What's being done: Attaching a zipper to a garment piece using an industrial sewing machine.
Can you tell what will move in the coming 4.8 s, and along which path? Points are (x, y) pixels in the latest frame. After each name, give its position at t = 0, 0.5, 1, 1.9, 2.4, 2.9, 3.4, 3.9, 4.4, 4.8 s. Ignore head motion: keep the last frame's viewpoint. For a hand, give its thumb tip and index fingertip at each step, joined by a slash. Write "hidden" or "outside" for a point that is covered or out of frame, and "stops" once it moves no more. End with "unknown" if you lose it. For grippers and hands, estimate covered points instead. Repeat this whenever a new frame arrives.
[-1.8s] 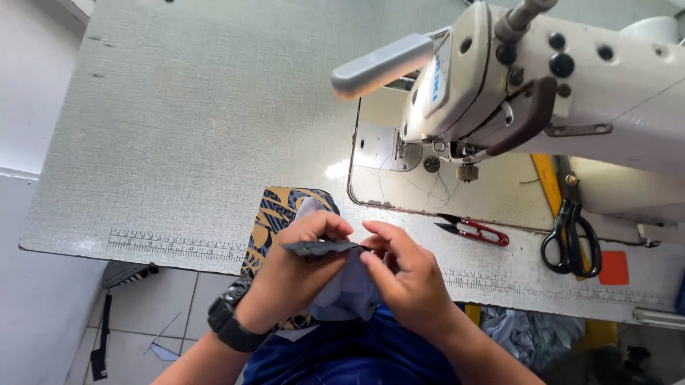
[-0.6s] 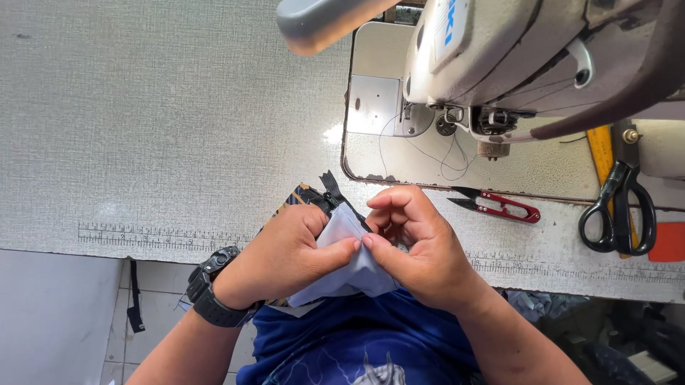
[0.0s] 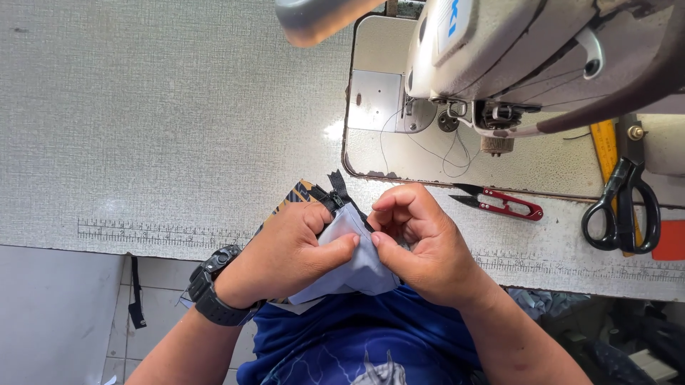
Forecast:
left hand: (352, 241)/(303, 241) (355, 239)/(307, 245) (354, 238)/(308, 247) (355, 236)/(307, 248) (351, 236)/(310, 250) (353, 237)/(310, 251) (361, 243)/(324, 251) (359, 231)/(312, 238) (355, 233)/(314, 243) (355, 249)/(349, 247)
right hand: (374, 237)/(376, 210) (379, 234)/(384, 204) (378, 232)/(382, 210) (373, 242)/(375, 249) (377, 247)/(386, 209) (369, 239)/(368, 238) (380, 239)/(383, 250) (406, 238)/(407, 246) (374, 239)/(376, 248) (374, 249)/(377, 253)

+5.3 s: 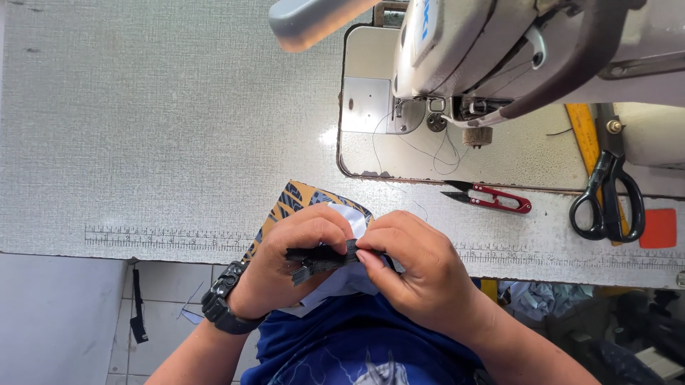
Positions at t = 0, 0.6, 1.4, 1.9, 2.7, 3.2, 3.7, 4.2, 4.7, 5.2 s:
left hand: (345, 255)/(342, 254) (347, 265)/(348, 258) (347, 251)/(345, 255) (345, 252)/(346, 255) (338, 245)/(335, 251) (347, 245)/(333, 236) (342, 229)/(308, 244) (352, 231)/(313, 251) stops
right hand: (362, 252)/(360, 247) (362, 255)/(364, 253) (364, 251)/(361, 246) (377, 246)/(375, 250) (349, 315)/(356, 330) (367, 241)/(359, 241) (365, 234)/(363, 206) (362, 233)/(362, 202) (366, 231)/(364, 200) (367, 232)/(368, 199)

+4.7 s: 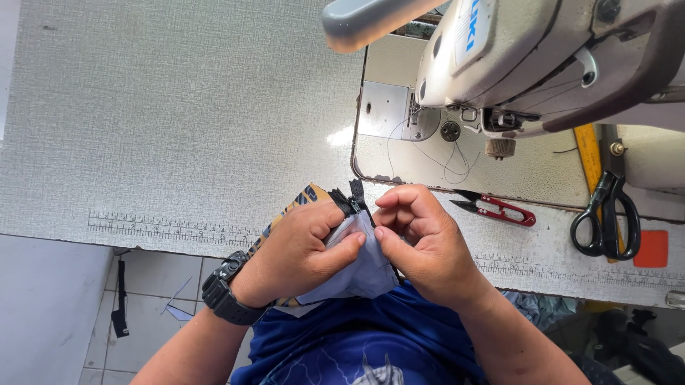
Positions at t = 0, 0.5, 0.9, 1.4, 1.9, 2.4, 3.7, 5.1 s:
left hand: (365, 233)/(326, 248) (364, 233)/(325, 247) (362, 230)/(326, 246) (357, 228)/(313, 236) (359, 240)/(319, 246) (357, 240)/(319, 247) (358, 239)/(311, 244) (367, 239)/(346, 244)
right hand: (378, 233)/(379, 202) (379, 233)/(383, 201) (395, 227)/(397, 200) (375, 241)/(382, 241) (375, 244)/(381, 233) (377, 241)/(384, 227) (373, 235)/(374, 233) (388, 239)/(390, 246)

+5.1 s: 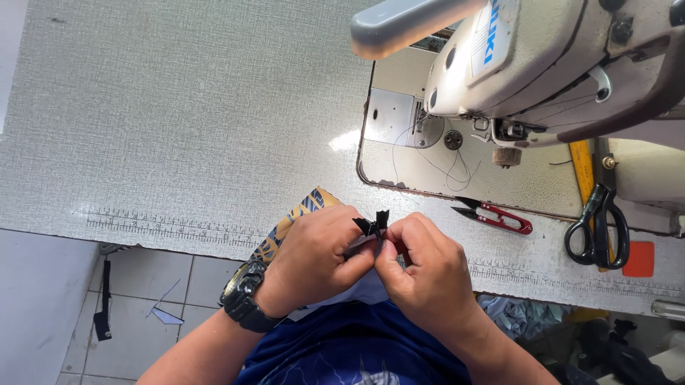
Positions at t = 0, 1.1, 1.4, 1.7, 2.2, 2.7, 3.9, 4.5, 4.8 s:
patterned fabric piece with pale blue lining and black zipper: (342, 265) (346, 262) (347, 264) (339, 269) (330, 281) (325, 280) (338, 272) (341, 262) (339, 264)
left hand: (371, 243)/(351, 248) (371, 239)/(353, 242) (369, 239)/(347, 245) (370, 237)/(333, 240) (364, 253)/(330, 249) (363, 254)/(327, 255) (361, 241)/(359, 245) (356, 249)/(347, 246) (352, 246)/(347, 245)
right hand: (392, 244)/(394, 251) (402, 245)/(399, 241) (394, 238)/(391, 241) (393, 256)/(396, 258) (377, 276)/(381, 278) (407, 239)/(393, 226) (373, 245)/(383, 219) (378, 259)/(382, 259) (372, 246)/(370, 242)

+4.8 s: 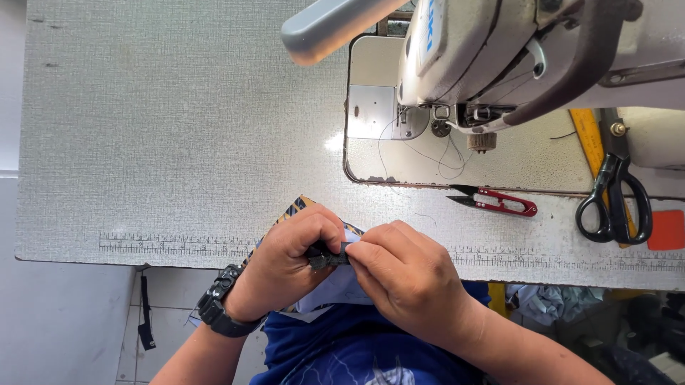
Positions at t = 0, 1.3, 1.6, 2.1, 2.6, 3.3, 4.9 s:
right hand: (354, 253)/(352, 249) (361, 246)/(362, 248) (349, 247)/(351, 246) (378, 247)/(378, 255) (351, 243)/(366, 261) (368, 252)/(365, 246) (609, 189)/(634, 151)

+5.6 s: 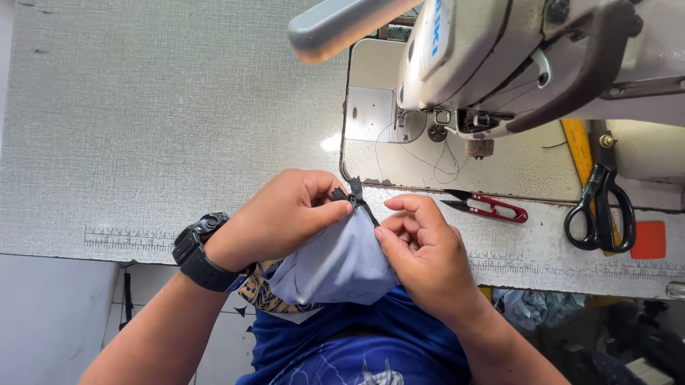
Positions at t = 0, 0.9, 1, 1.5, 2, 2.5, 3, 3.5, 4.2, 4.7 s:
patterned fabric piece with pale blue lining and black zipper: (327, 257) (330, 256) (331, 256) (329, 256) (328, 255) (332, 257) (329, 235) (324, 225) (312, 204) (312, 206)
left hand: (350, 208)/(331, 221) (358, 215)/(347, 222) (358, 215)/(349, 222) (360, 213)/(351, 221) (358, 210)/(354, 218) (357, 211)/(349, 219) (358, 163)/(336, 157) (305, 230)/(265, 157) (369, 223)/(376, 186) (372, 227)/(375, 186)
right hand: (381, 233)/(388, 208) (381, 222)/(379, 222) (381, 221)/(377, 219) (377, 214)/(380, 225) (373, 218)/(373, 219) (506, 170)/(505, 169) (378, 208)/(375, 187) (378, 205)/(380, 187) (422, 208)/(428, 178) (380, 197)/(381, 179)

